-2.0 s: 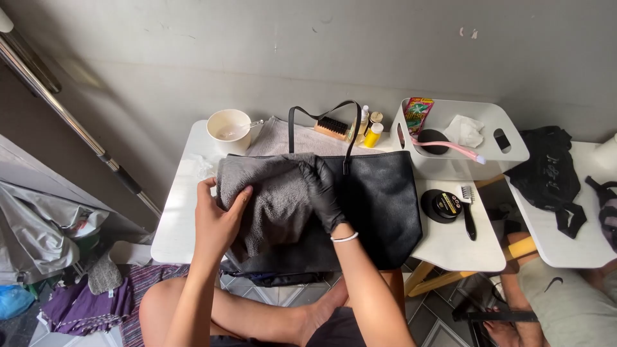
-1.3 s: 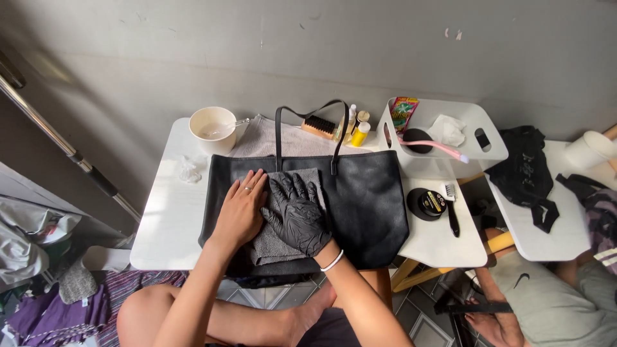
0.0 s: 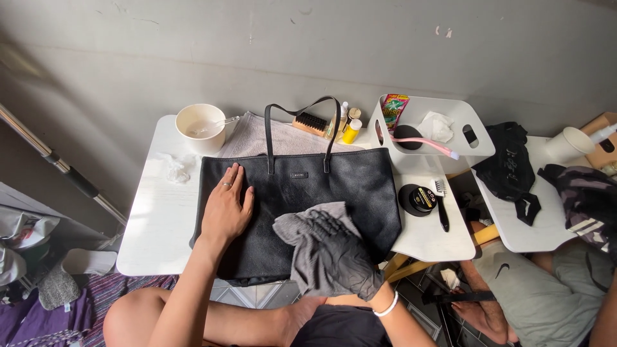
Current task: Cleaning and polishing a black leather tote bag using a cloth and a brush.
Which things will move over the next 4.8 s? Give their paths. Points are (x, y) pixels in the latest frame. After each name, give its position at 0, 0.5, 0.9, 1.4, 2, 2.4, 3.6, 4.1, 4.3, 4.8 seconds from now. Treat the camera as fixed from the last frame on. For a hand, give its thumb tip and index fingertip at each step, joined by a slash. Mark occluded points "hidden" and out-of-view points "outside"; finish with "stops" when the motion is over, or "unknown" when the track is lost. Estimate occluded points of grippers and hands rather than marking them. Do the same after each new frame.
dark grey microfiber cloth: (314, 247) (321, 215) (276, 209) (287, 226) (310, 186) (307, 194) (300, 213) (288, 190) (293, 224) (264, 193)
left hand: (251, 190)/(239, 169) (255, 190)/(243, 169) (248, 193)/(244, 167) (258, 190)/(242, 171) (280, 208)/(247, 169) (277, 201)/(248, 169) (273, 198)/(247, 167) (260, 190)/(245, 166) (257, 190)/(245, 167) (200, 203)/(193, 194)
right hand: (309, 250)/(300, 220) (318, 216)/(325, 194) (260, 200)/(257, 179) (286, 226)/(270, 203) (318, 187)/(319, 161) (314, 195)/(322, 188) (295, 218)/(283, 215) (278, 181)/(278, 164) (283, 215)/(281, 198) (263, 175)/(258, 156)

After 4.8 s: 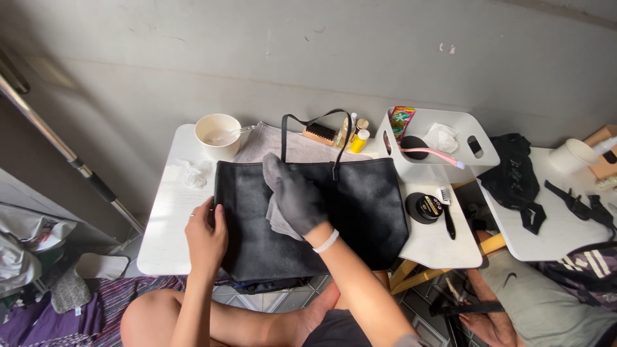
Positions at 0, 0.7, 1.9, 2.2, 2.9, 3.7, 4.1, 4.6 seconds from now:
dark grey microfiber cloth: (280, 200) (241, 219) (257, 231) (302, 249) (250, 264) (356, 193) (347, 206) (359, 205)
left hand: (221, 207)/(214, 199) (212, 207)/(218, 196) (219, 207)/(219, 200) (218, 207)/(218, 198) (203, 206)/(217, 198) (246, 212)/(219, 196) (244, 210)/(217, 195) (240, 211)/(223, 191)
right hand: (280, 182)/(274, 164) (229, 209)/(223, 203) (261, 235)/(253, 224) (306, 247)/(296, 231) (230, 261)/(234, 255) (360, 192)/(361, 178) (348, 201)/(353, 192) (363, 193)/(368, 185)

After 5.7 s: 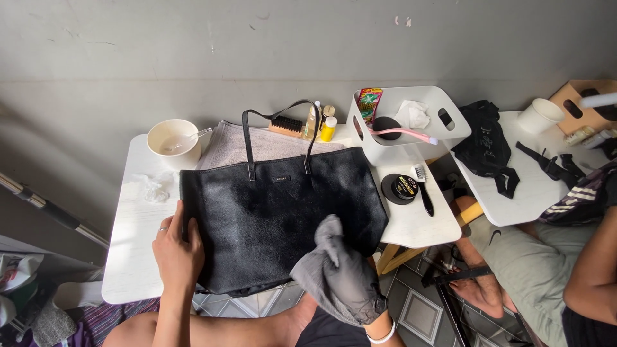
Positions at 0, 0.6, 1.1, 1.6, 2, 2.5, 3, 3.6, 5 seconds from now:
dark grey microfiber cloth: (321, 263) (322, 243) (338, 217) (289, 193) (258, 223) (201, 209) (231, 254) (215, 259) (322, 197)
left hand: (191, 224)/(180, 203) (192, 224)/(180, 204) (192, 223)/(181, 204) (190, 225)/(179, 205) (191, 222)/(180, 202) (178, 217)/(179, 204) (162, 217)/(178, 205) (163, 218)/(175, 207) (203, 219)/(177, 208)
right hand: (328, 259)/(333, 238) (328, 241)/(335, 218) (346, 210)/(348, 198) (291, 178)/(291, 179) (250, 202)/(241, 199) (191, 198)/(197, 196) (209, 248)/(197, 242) (194, 258)/(203, 253) (322, 189)/(324, 178)

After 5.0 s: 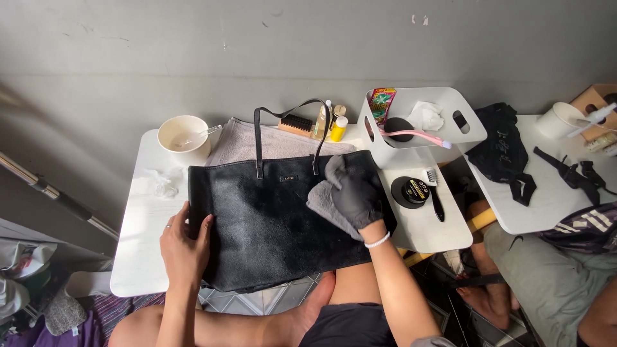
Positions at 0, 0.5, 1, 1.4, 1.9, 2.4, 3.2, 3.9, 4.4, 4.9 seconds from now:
dark grey microfiber cloth: (331, 197) (340, 182) (335, 233) (357, 197) (347, 267) (340, 235) (215, 203) (295, 252) (347, 222) (286, 253)
left hand: (212, 216)/(187, 204) (210, 220)/(186, 206) (206, 220)/(184, 206) (202, 217)/(188, 205) (199, 218)/(189, 204) (199, 219)/(188, 205) (193, 220)/(188, 205) (194, 219)/(188, 203) stops
right hand: (331, 188)/(334, 178) (343, 168)/(341, 157) (333, 217)/(326, 213) (361, 188)/(366, 175) (350, 250)/(350, 239) (338, 224)/(349, 212) (204, 195)/(206, 192) (297, 242)/(284, 228) (350, 207)/(353, 207) (287, 251)/(273, 235)

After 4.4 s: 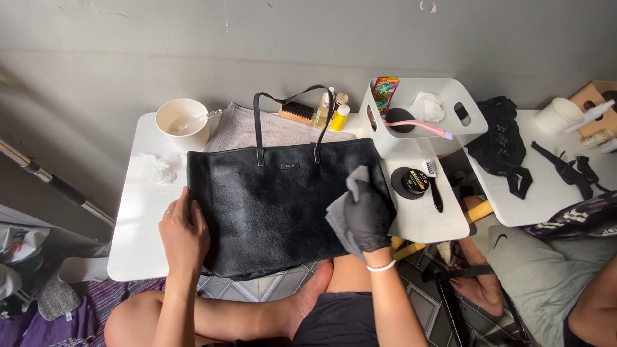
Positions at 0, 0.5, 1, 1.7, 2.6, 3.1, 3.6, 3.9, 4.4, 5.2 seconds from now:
dark grey microfiber cloth: (347, 210) (285, 240) (357, 219) (238, 263) (155, 249) (150, 207) (149, 219) stops
left hand: (195, 204)/(188, 188) (197, 203)/(190, 188) (197, 203)/(190, 184) (186, 204)/(185, 188) (159, 266)/(132, 253) (166, 232)/(141, 207) (242, 254)/(213, 224) (248, 258)/(225, 228) stops
right hand: (351, 195)/(354, 196) (287, 238)/(274, 221) (364, 208)/(365, 195) (223, 250)/(215, 237) (300, 262)/(296, 246) (297, 266)/(294, 236) (304, 259)/(305, 245) (341, 241)/(338, 222) (463, 166)/(463, 153) (441, 183)/(444, 176)

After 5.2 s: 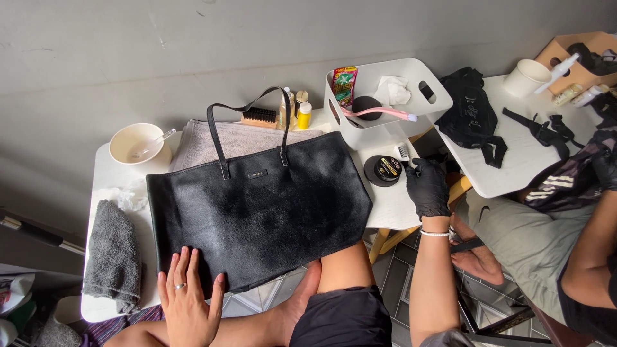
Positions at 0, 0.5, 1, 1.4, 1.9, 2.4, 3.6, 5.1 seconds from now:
wooden brush with black bristles: (259, 118) (259, 118) (255, 117) (255, 118) (251, 126) (249, 141) (239, 197) (196, 202)
left hand: (221, 281)/(192, 253) (220, 281)/(188, 255) (217, 284)/(185, 258) (217, 286)/(185, 260) (215, 287)/(184, 260) (212, 278)/(183, 260) (150, 232)/(143, 212) (141, 237)/(145, 220)
right hand: (411, 171)/(414, 163) (329, 165)/(320, 146) (243, 111)/(257, 113) (249, 113)/(247, 112) (254, 129)/(251, 116) (232, 146)/(236, 143) (231, 205)/(217, 182) (189, 213)/(179, 192)

